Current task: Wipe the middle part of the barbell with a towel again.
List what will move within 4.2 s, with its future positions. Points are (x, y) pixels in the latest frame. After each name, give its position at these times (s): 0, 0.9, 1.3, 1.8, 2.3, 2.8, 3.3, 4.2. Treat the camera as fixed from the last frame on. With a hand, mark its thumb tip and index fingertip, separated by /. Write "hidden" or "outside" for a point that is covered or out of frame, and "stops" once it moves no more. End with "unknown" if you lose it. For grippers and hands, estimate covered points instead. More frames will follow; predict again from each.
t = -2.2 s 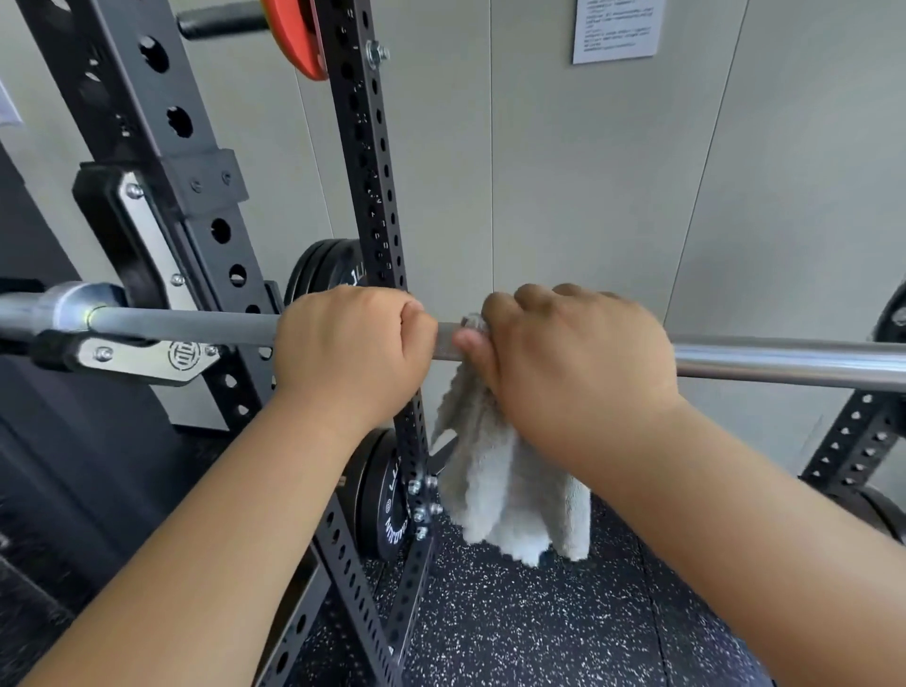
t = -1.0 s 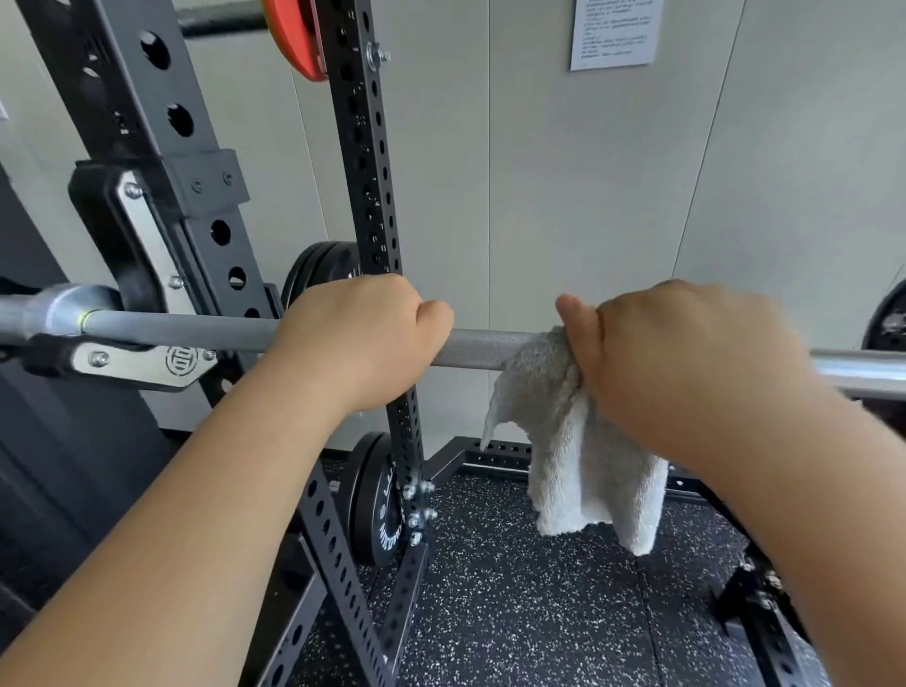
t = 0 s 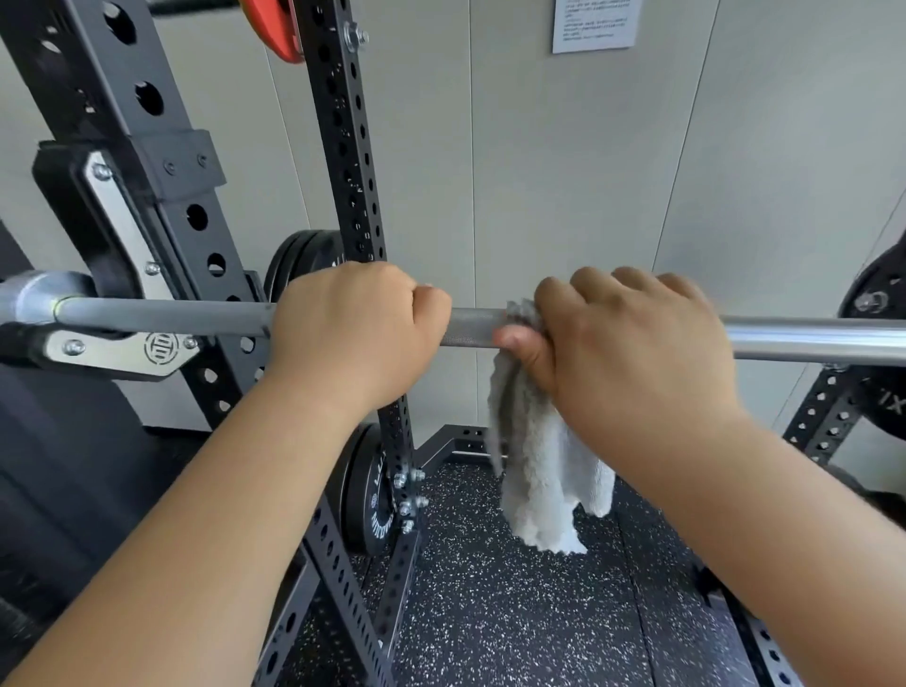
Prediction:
gray towel: (542, 442) (611, 461) (615, 442) (614, 468) (605, 486) (708, 493) (862, 480) (873, 469)
silver barbell: (736, 339) (779, 340) (794, 343) (810, 344) (804, 344) (894, 345) outside outside
left hand: (415, 277)/(386, 331) (425, 267)/(385, 329) (422, 274)/(390, 337) (420, 274)/(396, 336) (509, 310)/(491, 325) (647, 298)/(612, 341) (706, 293)/(644, 353) (757, 273)/(694, 341)
right hand: (501, 320)/(575, 342) (518, 333)/(610, 343) (527, 294)/(602, 342) (580, 315)/(625, 342) (613, 343)/(625, 324) (690, 341)/(719, 342) (869, 309)/(884, 337) (855, 313)/outside

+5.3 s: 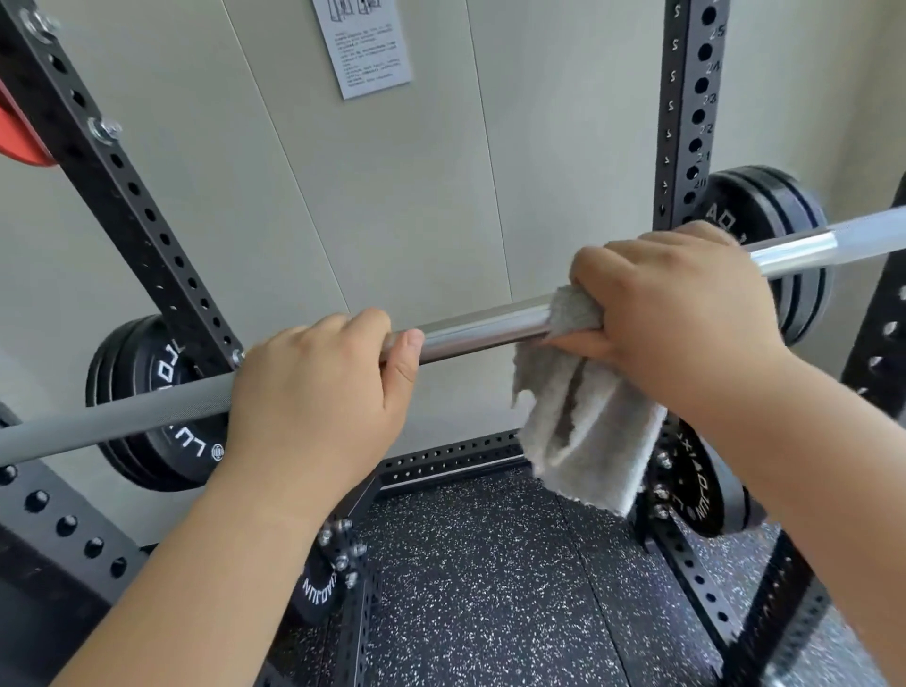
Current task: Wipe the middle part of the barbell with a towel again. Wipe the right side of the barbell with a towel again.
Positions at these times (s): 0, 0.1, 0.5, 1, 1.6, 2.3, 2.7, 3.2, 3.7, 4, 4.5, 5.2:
gray towel: (583, 411) (621, 416) (711, 377) (815, 377) (851, 360) (883, 329) (881, 368) outside (835, 278) (879, 365) (842, 278) (866, 299)
silver barbell: (488, 329) (497, 326) (532, 320) (584, 306) (633, 294) (642, 292) (632, 293) (638, 292) (634, 296) (641, 293) (638, 294) (656, 292)
left hand: (406, 325)/(373, 368) (463, 312)/(414, 356) (585, 245)/(535, 301) (732, 210)/(675, 275) (760, 207)/(683, 272) (752, 210)/(693, 270) (757, 212)/(693, 271) (746, 210)/(689, 272) (752, 210)/(688, 271) (750, 212)/(686, 272) (743, 210)/(694, 269) (824, 210)/(804, 282)
right hand: (534, 341)/(604, 299) (555, 325)/(616, 300) (642, 314)/(741, 273) (837, 201)/(823, 240) (859, 214)/(862, 227) (890, 207)/(883, 219) (875, 248)/(874, 214) outside/(869, 192) (836, 287)/(859, 208) (880, 265)/(903, 186) (810, 321)/(859, 210) (901, 239)/(889, 198)

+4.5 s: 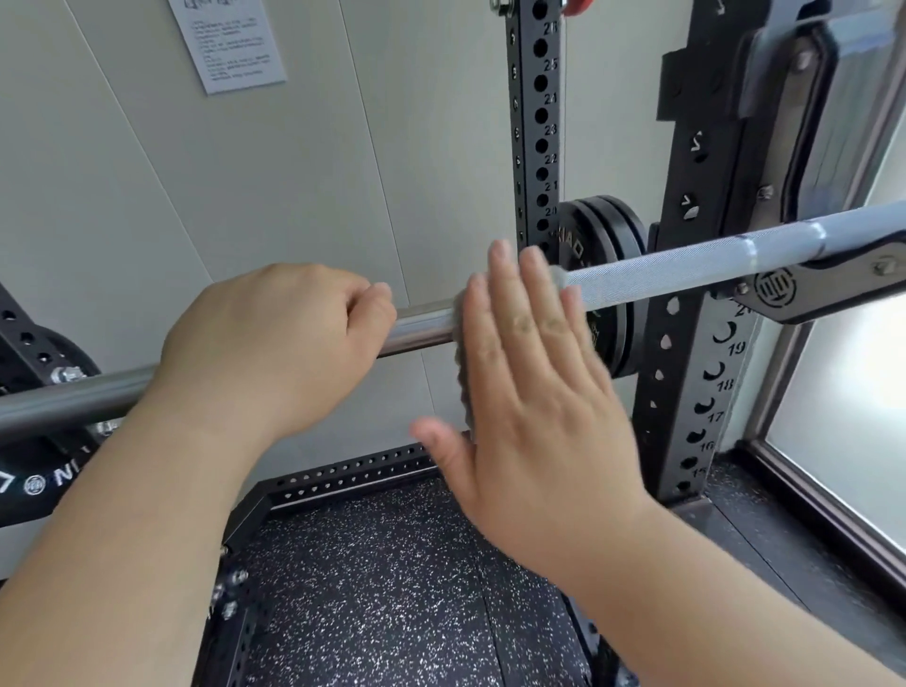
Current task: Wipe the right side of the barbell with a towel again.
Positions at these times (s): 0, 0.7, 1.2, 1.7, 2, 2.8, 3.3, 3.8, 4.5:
gray towel: (464, 354) (508, 372) (443, 360) (478, 394) (468, 387) (459, 445) (452, 440) (448, 428) (460, 326)
silver barbell: (311, 354) (320, 354) (307, 362) (307, 362) (307, 362) (273, 374) (307, 370) (304, 352) (278, 369)
left hand: (374, 275)/(340, 334) (487, 273)/(461, 350) (476, 236)/(502, 278) (488, 276)/(488, 282) (474, 264)/(464, 250) (461, 291)/(494, 287) (411, 375)/(449, 310) (438, 363)/(469, 308) (446, 355)/(444, 312)
right hand: (424, 402)/(490, 280) (534, 312)/(536, 266) (473, 357)/(459, 303) (474, 316)/(510, 270) (488, 309)/(493, 265) (497, 343)/(506, 282) (505, 352)/(519, 288) (497, 350)/(515, 291) (461, 368)/(480, 304)

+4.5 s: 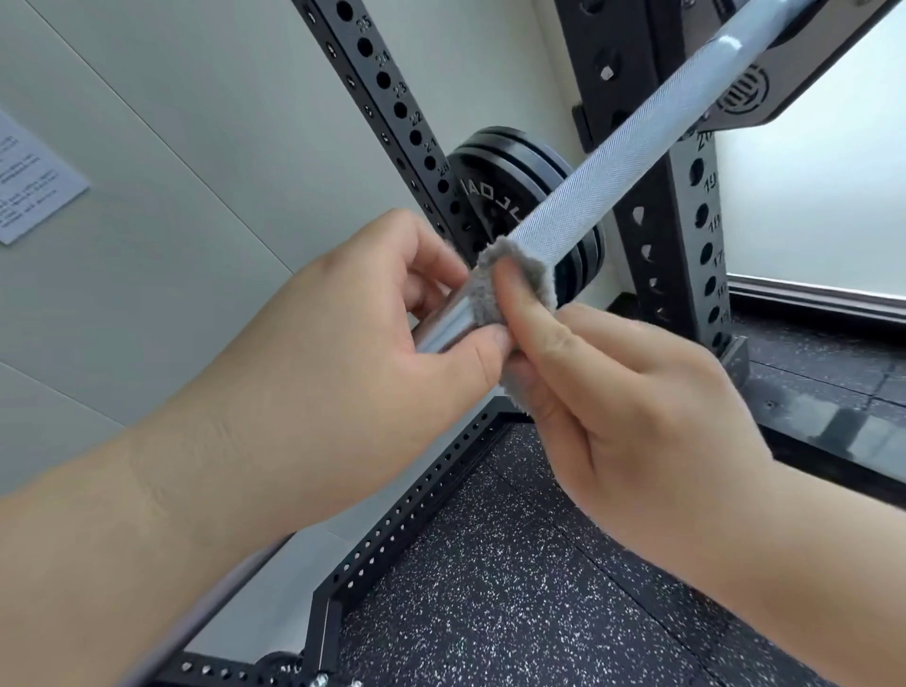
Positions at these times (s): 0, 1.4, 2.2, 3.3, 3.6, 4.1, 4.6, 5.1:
gray towel: (498, 295) (529, 427) (497, 379) (501, 356) (497, 434) (509, 462) (553, 451) (550, 444)
silver barbell: (319, 475) (321, 462) (332, 457) (332, 458) (327, 450) (336, 452) (339, 437) (344, 436)
left hand: (531, 327)/(483, 285) (498, 315)/(450, 351) (504, 328)/(482, 351) (499, 323)/(502, 331) (494, 324)/(495, 336) (524, 303)/(492, 315) (502, 306)/(481, 336) (497, 297)/(514, 347)
right hand: (526, 341)/(508, 256) (542, 362)/(539, 248) (501, 402)/(521, 265) (496, 364)/(538, 231) (487, 381)/(529, 232) (507, 374)/(551, 225) (539, 308)/(556, 195) (533, 324)/(515, 226)

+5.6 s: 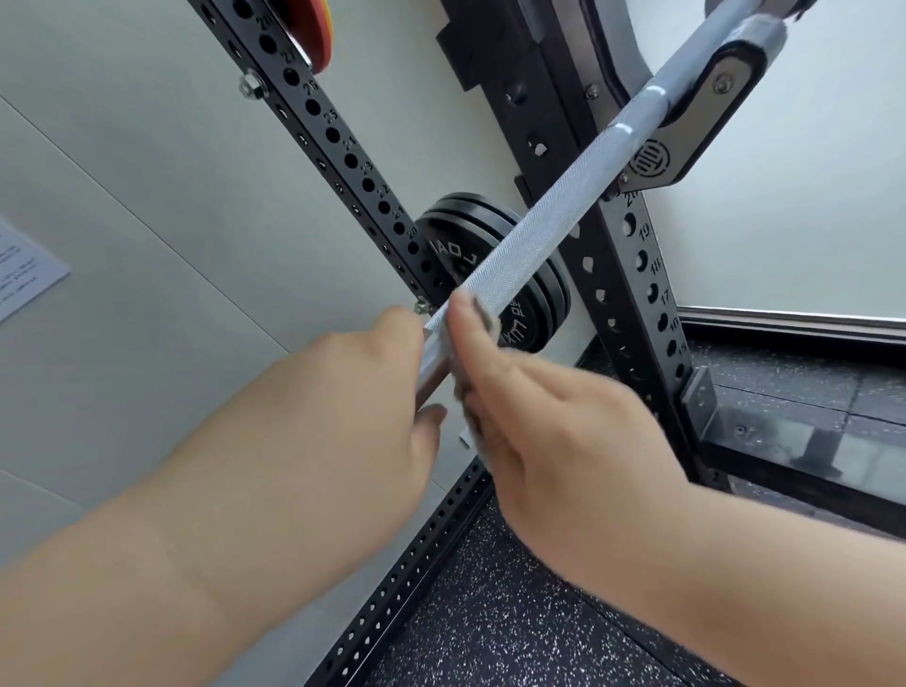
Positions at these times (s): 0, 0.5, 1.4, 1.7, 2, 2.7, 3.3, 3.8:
gray towel: (467, 382) (552, 516) (484, 383) (495, 414) (465, 396) (566, 466) (571, 466) (476, 393)
silver barbell: (311, 489) (315, 494) (316, 490) (319, 486) (324, 489) (332, 482) (340, 468) (327, 489)
left hand: (450, 385)/(409, 372) (453, 403)/(425, 398) (473, 378)/(446, 386) (483, 387)/(438, 357) (454, 368)/(447, 360) (467, 371)/(455, 364) (480, 359)/(452, 363) (472, 392)/(463, 366)
right hand: (476, 400)/(450, 297) (497, 340)/(474, 247) (487, 365)/(465, 267) (491, 372)/(467, 273) (474, 393)/(452, 295) (522, 310)/(496, 233) (532, 312)/(500, 232) (492, 400)/(461, 301)

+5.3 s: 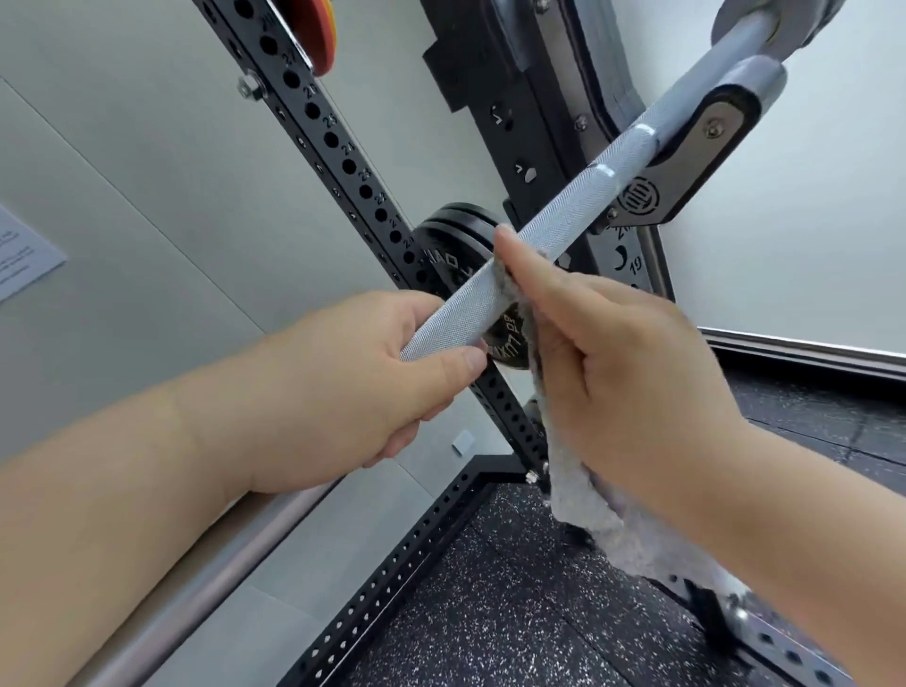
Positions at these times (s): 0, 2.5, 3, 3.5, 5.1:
gray towel: (580, 489) hidden hidden hidden (537, 342)
silver barbell: (283, 503) hidden hidden hidden (262, 538)

